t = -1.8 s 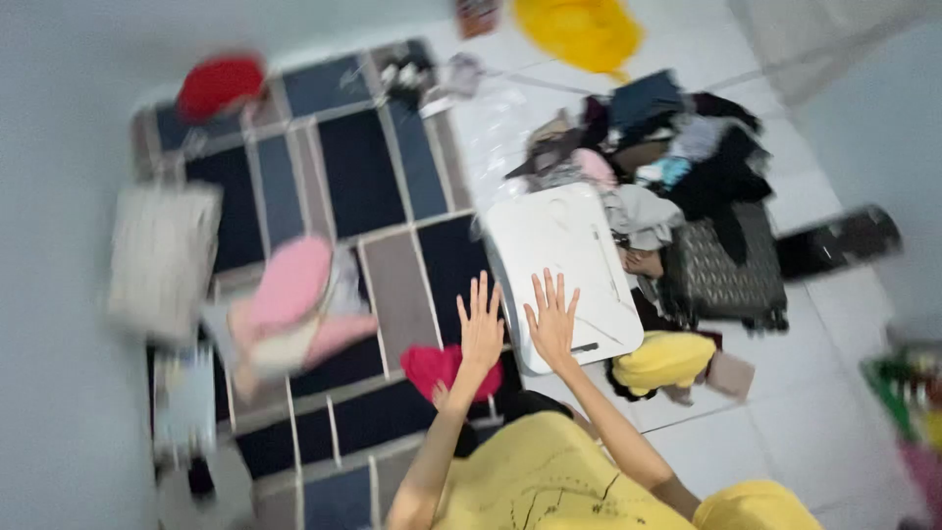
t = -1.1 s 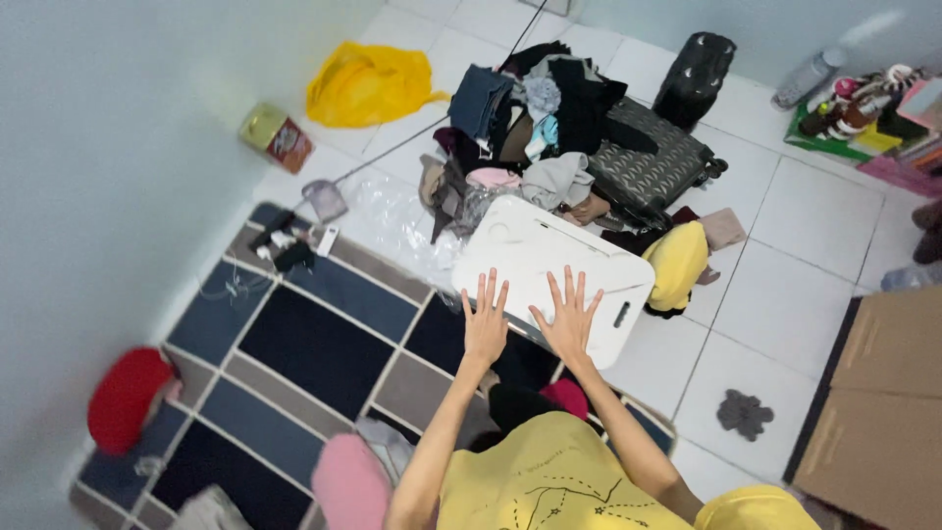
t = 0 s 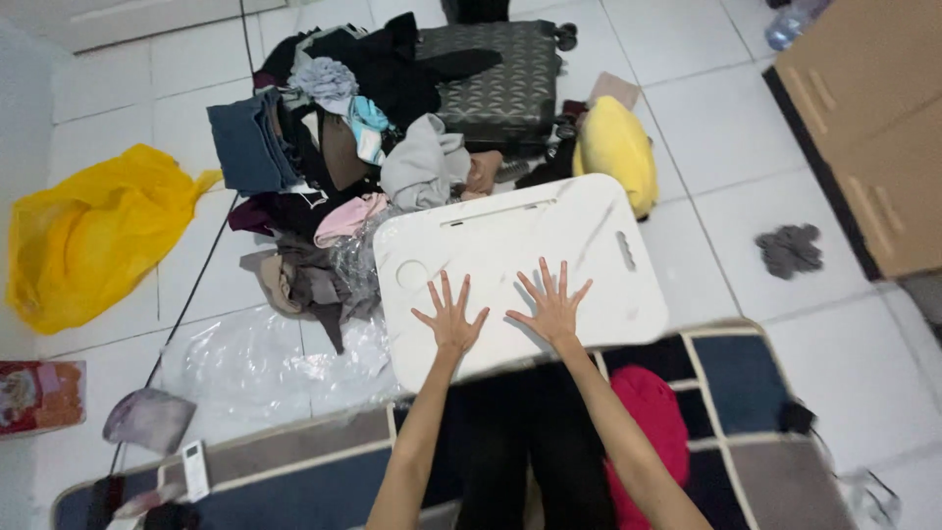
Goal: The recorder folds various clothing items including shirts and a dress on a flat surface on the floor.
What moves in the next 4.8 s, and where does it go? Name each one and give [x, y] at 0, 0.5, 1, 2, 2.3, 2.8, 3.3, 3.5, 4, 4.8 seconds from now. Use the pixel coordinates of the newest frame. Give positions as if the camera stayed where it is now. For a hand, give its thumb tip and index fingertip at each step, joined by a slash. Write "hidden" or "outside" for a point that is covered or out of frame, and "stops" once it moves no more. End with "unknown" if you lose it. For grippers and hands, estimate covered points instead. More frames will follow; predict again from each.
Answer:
brown ribbed garment: [339, 150] [339, 150] [339, 150] [392, 160] [408, 163] [481, 263] [480, 255] [480, 255] [500, 283] [579, 336]
turquoise and white bra: [369, 127] [369, 127] [369, 127] [369, 127] [369, 127] [369, 127] [369, 127] [441, 142] [478, 187] [634, 282]
light grey garment: [422, 163] [422, 163] [422, 163] [422, 163] [422, 163] [422, 163] [422, 163] [422, 163] [504, 177] [714, 201]
left hand: [492, 312]/[468, 276] [480, 298]/[464, 272] [492, 311]/[475, 283] [494, 315]/[469, 289] [487, 313]/[461, 283] [501, 293]/[493, 261] [497, 301]/[487, 274] [510, 308]/[495, 281] [502, 283]/[486, 265] [511, 330]/[515, 322]
right hand: [505, 316]/[518, 271] [482, 302]/[496, 262] [461, 264]/[464, 227] [405, 202]/[395, 198] [437, 201]/[423, 187] [466, 252]/[461, 232] [437, 190]/[460, 170] [444, 206]/[453, 204] [503, 238]/[502, 235] [650, 316]/[667, 301]

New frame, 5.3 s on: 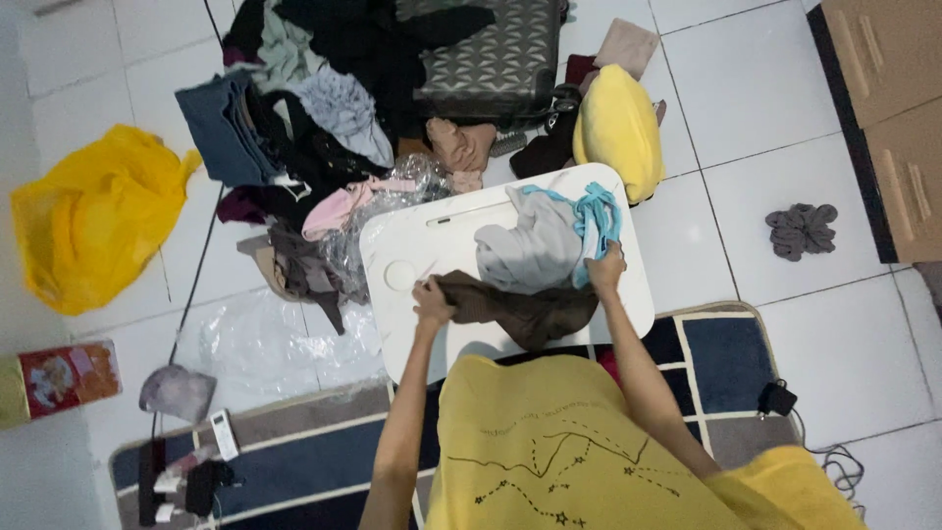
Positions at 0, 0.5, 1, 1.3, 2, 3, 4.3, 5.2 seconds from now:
turquoise and white bra: [593, 224] [546, 239] [501, 238] [501, 229] [548, 253] [497, 236] [477, 255] [474, 234]
left hand: [459, 308]/[429, 272] [539, 261]/[519, 207] [473, 212]/[457, 194] [493, 220]/[472, 178] [553, 247]/[542, 226] [503, 237]/[479, 222] [459, 244]/[460, 239] [464, 243]/[457, 219]
right hand: [584, 254]/[607, 235] [568, 237]/[567, 220] [537, 217]/[537, 214] [529, 213]/[526, 185] [570, 240]/[582, 229] [524, 222]/[528, 208] [501, 221]/[514, 214] [507, 216]/[545, 183]

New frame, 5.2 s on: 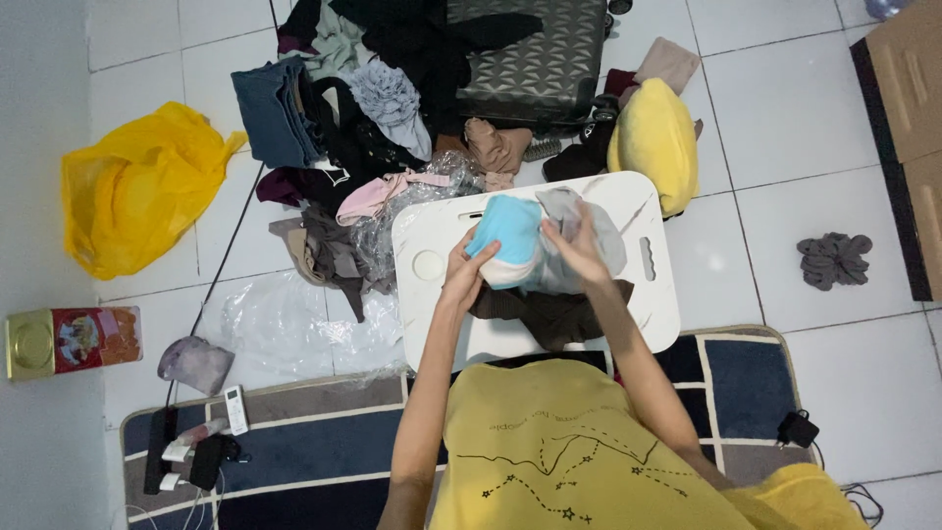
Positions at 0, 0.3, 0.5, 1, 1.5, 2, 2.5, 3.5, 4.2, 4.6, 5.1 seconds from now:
turquoise and white bra: [506, 238] [517, 240] [513, 252] [460, 258] [441, 315] [420, 323] [398, 306] [418, 335] [436, 345] stops
left hand: [498, 245]/[493, 222] [502, 253]/[494, 229] [501, 262]/[484, 238] [467, 273]/[468, 266] [454, 344]/[449, 327] [442, 351]/[439, 335] [418, 319]/[407, 309] [468, 328]/[435, 307] [520, 321]/[518, 289] [519, 312]/[516, 283] [528, 288]/[525, 282]
right hand: [541, 223]/[582, 195] [537, 239]/[525, 242] [528, 245]/[521, 243] [488, 261]/[480, 258] [468, 336]/[467, 330] [464, 344]/[435, 316] [436, 312]/[448, 286] [498, 318]/[495, 286] [531, 329]/[539, 290] [528, 323]/[550, 290] [553, 259]/[548, 244]

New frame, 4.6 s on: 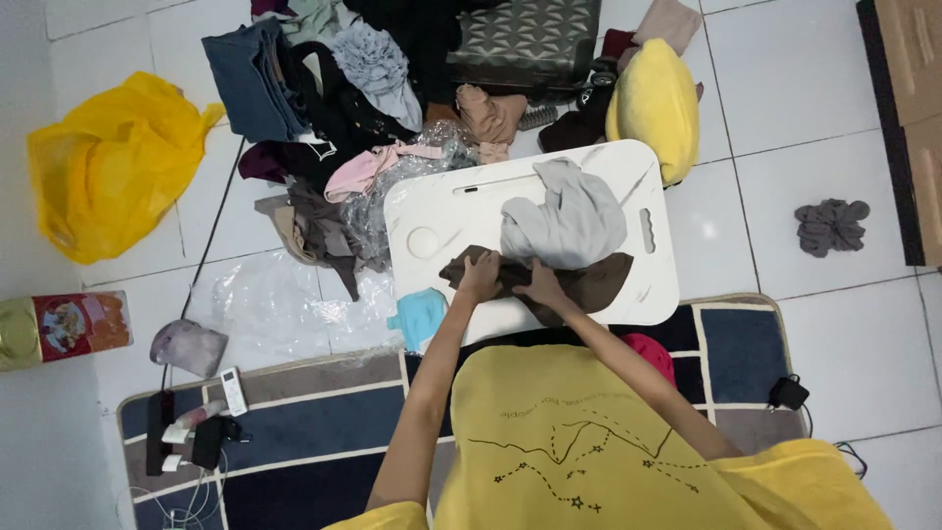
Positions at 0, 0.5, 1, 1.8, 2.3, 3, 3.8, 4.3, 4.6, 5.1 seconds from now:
brown ribbed garment: [533, 280] [536, 272] [599, 207] [746, 159] [555, 189] [527, 264] [539, 219] [444, 141] [437, 241] [479, 298]
left hand: [501, 282]/[497, 253] [508, 261]/[504, 254] [502, 245]/[508, 239] [530, 228]/[532, 226] [528, 190]/[526, 172] [509, 276]/[530, 258] [498, 234]/[496, 197] [413, 169]/[414, 126] [450, 299]/[449, 278] [457, 288]/[451, 279]
right hand: [510, 293]/[533, 259] [533, 230]/[528, 214] [686, 134]/[685, 136] outside [538, 218]/[549, 179] [579, 253]/[539, 233] [575, 218]/[573, 159] [499, 135]/[473, 105] [495, 264]/[476, 255] [485, 270]/[482, 257]

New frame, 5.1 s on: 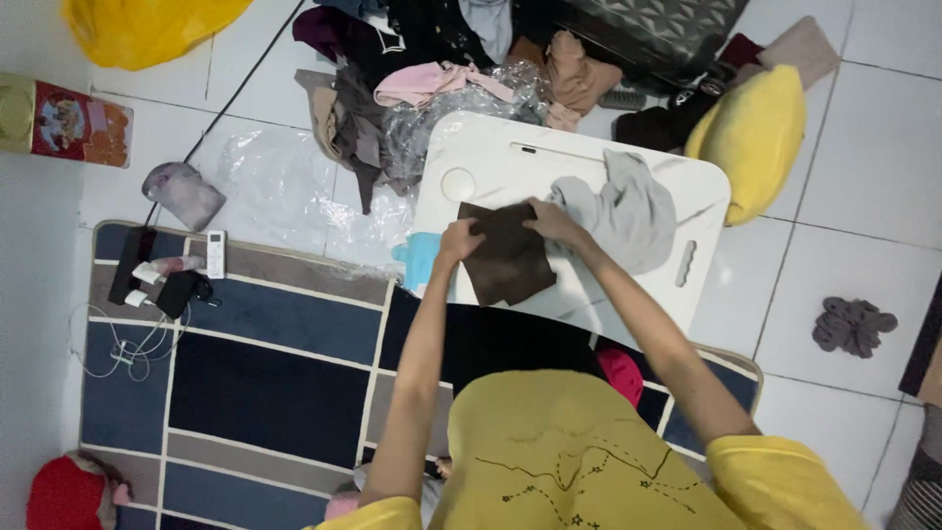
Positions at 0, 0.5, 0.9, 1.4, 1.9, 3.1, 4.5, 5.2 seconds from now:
brown ribbed garment: [505, 253] [513, 255] [501, 179] [507, 231] [512, 232] [371, 292] [353, 318] [353, 318]
light grey garment: [621, 212] [621, 212] [621, 212] [621, 212] [621, 212] [621, 212] [621, 212] [602, 225]
left hand: [487, 237]/[483, 224] [496, 235]/[481, 216] [482, 209]/[481, 183] [492, 255]/[485, 230] [508, 244]/[486, 197] [358, 299]/[345, 289] [433, 259]/[420, 234] [570, 251]/[549, 205]
right hand: [520, 227]/[522, 211] [516, 232]/[537, 197] [525, 196]/[507, 170] [527, 235]/[520, 209] [513, 218]/[528, 185] [374, 291]/[366, 243] [444, 276]/[447, 247] [630, 251]/[636, 230]

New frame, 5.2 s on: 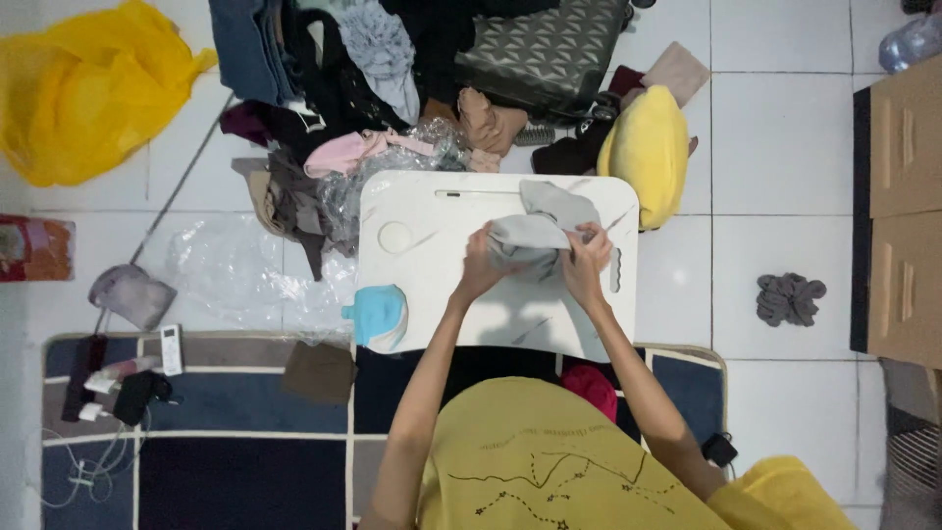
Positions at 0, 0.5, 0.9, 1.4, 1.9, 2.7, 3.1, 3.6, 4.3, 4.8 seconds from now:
light grey garment: [539, 233] [561, 242] [560, 220] [533, 198] [511, 211] [508, 237] [578, 246] [495, 264] [516, 283] [509, 291]
left hand: [517, 263]/[490, 227] [462, 241]/[476, 210] [417, 171]/[434, 157] [357, 134]/[348, 151] [333, 133]/[322, 119] [544, 302]/[533, 241] [576, 229]/[584, 220] [599, 288]/[593, 261] [550, 246]/[556, 248] [527, 247]/[540, 243]
right hand: [568, 251]/[567, 230] [673, 219]/[676, 209] [707, 181]/[708, 182] [768, 201]/[768, 166] [759, 168]/[752, 160] [581, 251]/[574, 263] [624, 258]/[698, 199] [611, 248]/[620, 205] [592, 247]/[608, 226] [573, 260]/[576, 253]

